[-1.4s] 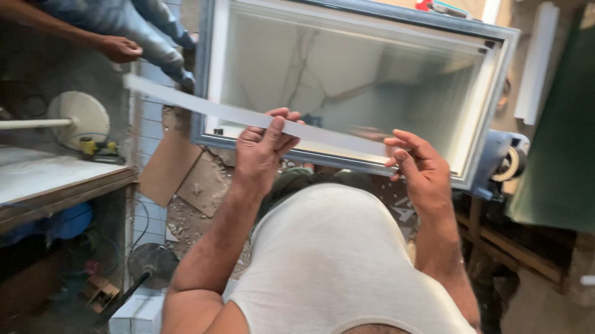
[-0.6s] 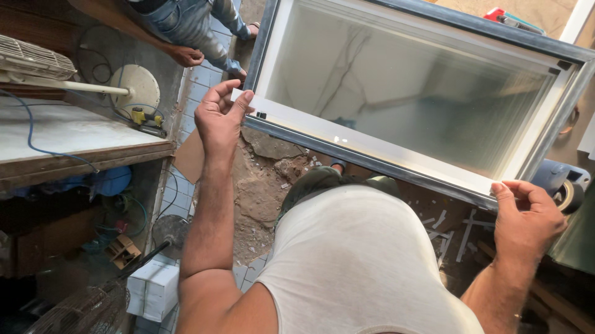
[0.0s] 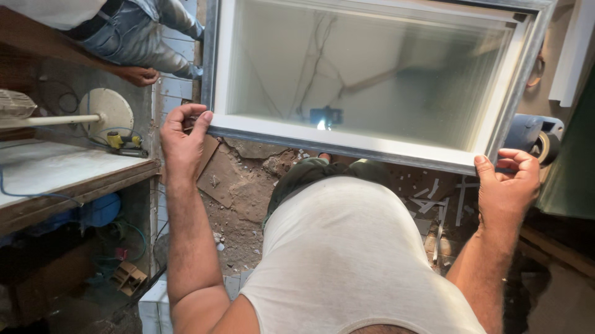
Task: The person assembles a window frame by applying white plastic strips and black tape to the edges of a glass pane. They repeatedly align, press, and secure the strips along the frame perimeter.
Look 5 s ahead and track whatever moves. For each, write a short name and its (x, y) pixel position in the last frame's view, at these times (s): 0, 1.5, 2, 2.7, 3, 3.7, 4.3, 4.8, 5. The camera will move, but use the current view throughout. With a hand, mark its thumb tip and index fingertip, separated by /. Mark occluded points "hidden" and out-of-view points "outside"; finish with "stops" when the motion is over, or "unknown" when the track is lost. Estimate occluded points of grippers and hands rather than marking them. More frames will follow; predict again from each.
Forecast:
long white plastic strip: (342, 140) (580, 46) (388, 77) outside stops
short white plastic strip: hidden hidden hidden hidden hidden (590, 43) outside (523, 74) (510, 88)
left hand: (213, 115)/(204, 107) (287, 95)/(271, 77) (260, 73)/(250, 62) outside outside (209, 78)/(200, 66) (214, 119)/(198, 115) (471, 114)/(479, 90) (482, 123)/(501, 92)
right hand: (479, 159)/(502, 154) (538, 154)/(547, 159) (531, 92)/(531, 96) (527, 4)/(541, 24) outside/(538, 24) outside (590, 72)/outside (497, 131)/(497, 130) (481, 142)/(493, 128)

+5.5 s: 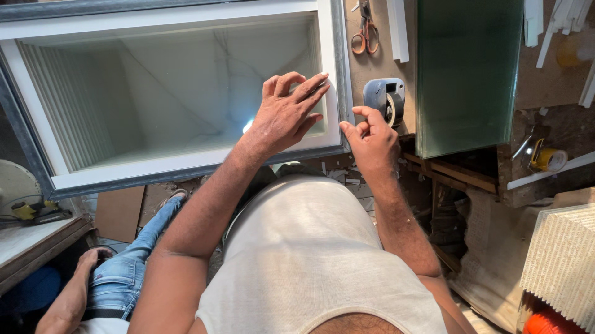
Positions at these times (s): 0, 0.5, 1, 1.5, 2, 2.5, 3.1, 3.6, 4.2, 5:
piece of black tape: hidden hidden hidden (391, 146) (377, 156) (332, 152) (335, 149) (329, 144) stops
left hand: (319, 119)/(325, 87) (319, 119)/(325, 86) (319, 120)/(324, 87) (317, 130)/(324, 88) (316, 142)/(325, 88) (315, 142)/(323, 86) (314, 142)/(324, 89) (312, 142)/(323, 88) (314, 142)/(323, 89) (319, 137)/(329, 86)
right hand: (345, 125)/(358, 113) (392, 141)/(393, 140) (394, 138)/(391, 143) (387, 145)/(393, 149) (373, 158)/(372, 156) (333, 142)/(346, 128) (337, 147)/(349, 138) (332, 140)/(345, 132) (326, 143)/(342, 131) (394, 132)/(393, 137)

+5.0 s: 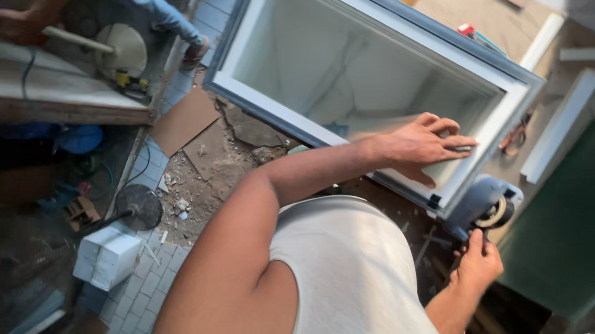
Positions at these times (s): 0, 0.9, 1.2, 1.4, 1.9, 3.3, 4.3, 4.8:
short white plastic strip: hidden hidden hidden hidden hidden hidden (580, 117) (509, 134)
piece of black tape: hidden (466, 244) (479, 247) (481, 215) (527, 130) (518, 79) stops
left hand: (424, 187)/(471, 154) (427, 190)/(471, 156) (455, 192)/(484, 153) (479, 212)/(507, 184) (512, 131)/(513, 124) (492, 112)/(508, 78) (488, 108)/(522, 62) (524, 163)/(537, 134)
right hand: (477, 232)/(472, 235) (469, 241)/(470, 241) (473, 250)/(477, 253) (490, 222)/(509, 218) (507, 141)/(556, 124) (528, 80)/(585, 60) (551, 151)/(563, 161) (495, 192)/(485, 193)

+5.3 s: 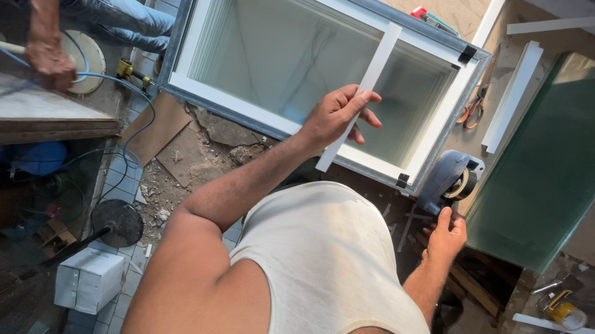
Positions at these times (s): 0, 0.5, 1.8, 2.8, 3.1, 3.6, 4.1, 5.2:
short white plastic strip: (360, 96) (288, 102) (202, 15) (192, 9) (196, 13) (194, 12) (193, 7) (192, 17)
piece of black tape: hidden (438, 219) (314, 218) (194, 103) (186, 91) (184, 89) (179, 85) (177, 87)
left hand: (365, 94)/(377, 100) (289, 93)/(305, 97) (208, 39)/outside (176, 73)/(196, 16) (181, 75)/(200, 17) (180, 77)/(199, 19) (178, 75)/(198, 19) (143, 57)/(192, 49)
right hand: (446, 210)/(443, 212) (450, 216)/(444, 218) (310, 210)/(315, 216) (179, 95)/(183, 91) (173, 80)/(193, 78) (170, 76)/(183, 81) (154, 77)/(181, 84) (447, 202)/(442, 205)

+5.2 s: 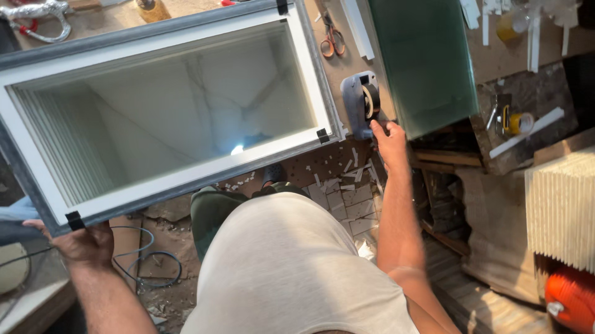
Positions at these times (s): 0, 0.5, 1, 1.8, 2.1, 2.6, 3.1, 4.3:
short white plastic strip: (31, 153) (31, 153) (31, 153) (31, 153) (31, 153) (59, 147) (53, 148) (29, 148)
piece of black tape: hidden (375, 131) (380, 145) (46, 114) (2, 99) outside (0, 68) (0, 73)
left hand: (23, 220)/(59, 179) (43, 258)/(87, 223) outside (33, 124)/(27, 121) outside (34, 103)/outside (34, 103)/outside (13, 101)/outside
right hand: (372, 121)/(371, 125) (376, 133)/(373, 138) (378, 147)/(385, 154) (35, 164)/(29, 76) (1, 103)/(7, 96) outside (1, 76)/outside (7, 112)/(17, 51)

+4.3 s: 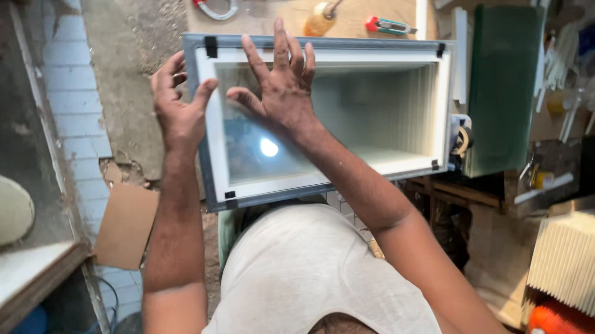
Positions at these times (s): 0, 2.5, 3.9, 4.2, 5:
grey rectangular frame: hidden (471, 149) (307, 116) stops
clear glass pane: hidden (513, 95) (513, 95) (513, 95) (566, 130)
left hand: (215, 79)/(180, 50) (381, 213)/(346, 173) (224, 207)/(203, 200) (273, 219)/(246, 215) (384, 218)/(375, 206)
right hand: (230, 94)/(244, 38) outside (480, 155)/(484, 150) (501, 163)/(495, 169) outside/(581, 177)

